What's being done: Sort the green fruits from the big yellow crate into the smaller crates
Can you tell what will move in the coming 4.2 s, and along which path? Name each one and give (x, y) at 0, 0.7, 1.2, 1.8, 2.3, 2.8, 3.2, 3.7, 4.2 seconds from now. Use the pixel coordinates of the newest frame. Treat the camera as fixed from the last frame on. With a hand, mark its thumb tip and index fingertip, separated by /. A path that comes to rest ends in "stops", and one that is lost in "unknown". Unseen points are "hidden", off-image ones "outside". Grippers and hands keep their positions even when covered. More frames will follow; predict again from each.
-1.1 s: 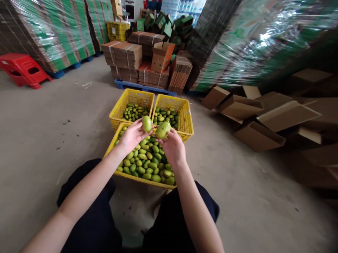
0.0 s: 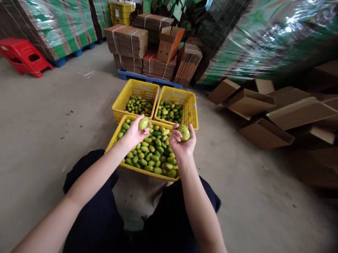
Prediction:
small green mango: (143, 124) (140, 121) (123, 116) (127, 116) (140, 121) (154, 124) (152, 125) (150, 125) (149, 130)
green mango: (183, 132) (155, 135) (150, 128) (144, 119) (162, 137) (168, 130) (168, 135) (162, 136) (170, 139)
left hand: (145, 116)/(148, 120) (140, 115)/(146, 114) (122, 110)/(130, 107) (130, 108)/(134, 111) (140, 117)/(144, 121) (158, 133)/(154, 121) (152, 119)/(157, 119) (152, 116)/(156, 117) (154, 119)/(155, 124)
right hand: (189, 123)/(179, 126) (152, 125)/(153, 128) unknown

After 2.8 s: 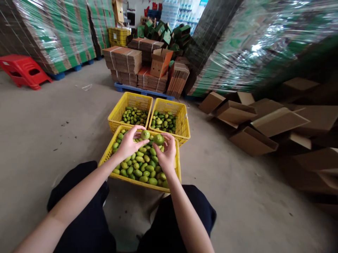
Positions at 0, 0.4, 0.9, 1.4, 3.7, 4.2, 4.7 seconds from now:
small green mango: (145, 135) (144, 135) (142, 136) (141, 141) hidden hidden hidden
green mango: (159, 140) (159, 145) (154, 146) (160, 148) (144, 184) (173, 119) hidden
left hand: (149, 143)/(145, 132) (144, 130)/(148, 130) (143, 128)/(147, 129) (145, 131)/(146, 135) (125, 168)/(124, 167) (114, 161)/(115, 156) (116, 163)/(116, 158)
right hand: (154, 144)/(162, 136) (162, 139)/(159, 139) (158, 137)/(153, 137) (164, 138)/(155, 140) (139, 176)/(138, 178) (178, 130)/(177, 129) (160, 171)/(158, 167)

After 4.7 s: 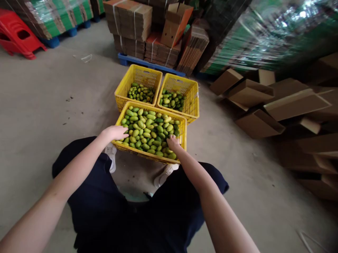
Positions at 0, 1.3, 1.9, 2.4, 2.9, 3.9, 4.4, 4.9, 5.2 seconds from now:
small yellowish mango: hidden (152, 129) (142, 120) (145, 120) (152, 116) (164, 116) (163, 115) (162, 113) (160, 110)
large green mango: hidden hidden hidden (161, 147) (175, 125) (176, 118) (172, 117) (174, 115) (179, 112)
left hand: (128, 136)/(127, 132) (155, 135)/(156, 125) (147, 123)/(142, 116) (150, 124)/(145, 118) (156, 120)/(154, 112) (169, 123)/(165, 112) (166, 122)/(163, 113) (165, 120)/(160, 109) (158, 108)/(156, 104)
right hand: (167, 145)/(166, 142) (160, 129)/(156, 127) (169, 141)/(168, 142) (162, 152)/(160, 146) (165, 127)/(174, 122) (169, 123)/(174, 113) (168, 121)/(172, 110) (166, 118)/(172, 109) (177, 109)/(176, 109)

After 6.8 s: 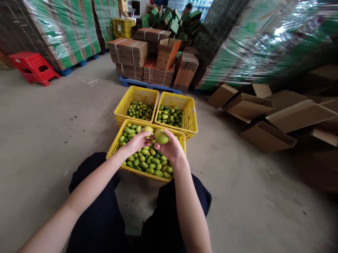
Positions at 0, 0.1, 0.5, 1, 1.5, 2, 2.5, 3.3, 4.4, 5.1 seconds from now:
small yellowish mango: (148, 131) (148, 131) (149, 132) (148, 130) (149, 131) (137, 129) (137, 131) (130, 139) (138, 144) (137, 138)
large green mango: (161, 136) (161, 136) (161, 137) (162, 134) (163, 131) (172, 136) (157, 139) (161, 144) (165, 150) (164, 143)
left hand: (153, 132)/(151, 133) (154, 136)/(151, 134) (157, 138)/(153, 135) (152, 130)/(151, 123) (153, 139)/(149, 127) (141, 120)/(143, 122) (137, 122)/(141, 126) (130, 131)/(134, 134) (141, 137)/(146, 137) (136, 131)/(141, 131)
right hand: (161, 129)/(157, 133) (160, 130)/(157, 134) (160, 132)/(157, 133) (164, 130)/(165, 125) (157, 138)/(163, 126) (181, 126)/(170, 128) (161, 127)/(156, 130) (162, 134)/(158, 138) (168, 141)/(164, 141) (166, 137)/(163, 134)

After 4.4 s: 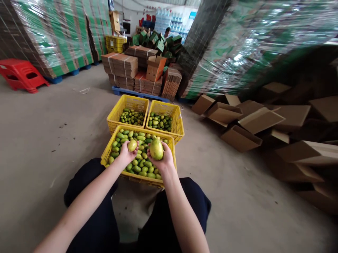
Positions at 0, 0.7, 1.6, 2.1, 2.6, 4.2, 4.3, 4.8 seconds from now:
small yellowish mango: (132, 145) (131, 139) (152, 131) (148, 132) (143, 134) hidden (136, 136) (137, 138)
large green mango: (156, 149) (155, 143) (166, 132) (159, 138) (162, 139) (158, 144) stops
left hand: (134, 139)/(139, 139) (130, 133)/(134, 133) (156, 136)/(151, 126) (153, 138)/(149, 128) (142, 131)/(145, 129) unknown
right hand: (159, 141)/(155, 141) (157, 138)/(154, 135) (161, 136)/(170, 125) (154, 141)/(159, 131) (163, 134)/(164, 133) (162, 134)/(159, 135) (161, 134)/(159, 135) (165, 136)/(162, 135)

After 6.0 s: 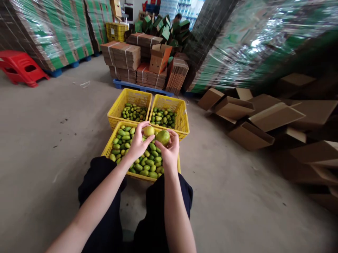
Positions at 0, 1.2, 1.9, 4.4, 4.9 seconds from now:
small yellowish mango: (148, 131) (142, 137) (141, 136) hidden hidden
large green mango: (163, 138) (162, 144) (169, 144) (156, 174) (177, 107)
left hand: (152, 135)/(146, 124) (141, 130)/(147, 130) (141, 128)/(147, 131) (120, 160)/(120, 162) (122, 164)/(121, 163)
right hand: (157, 140)/(167, 132) (166, 134)/(160, 135) (174, 135)/(167, 133) (153, 167)/(152, 169) (181, 118)/(180, 118)

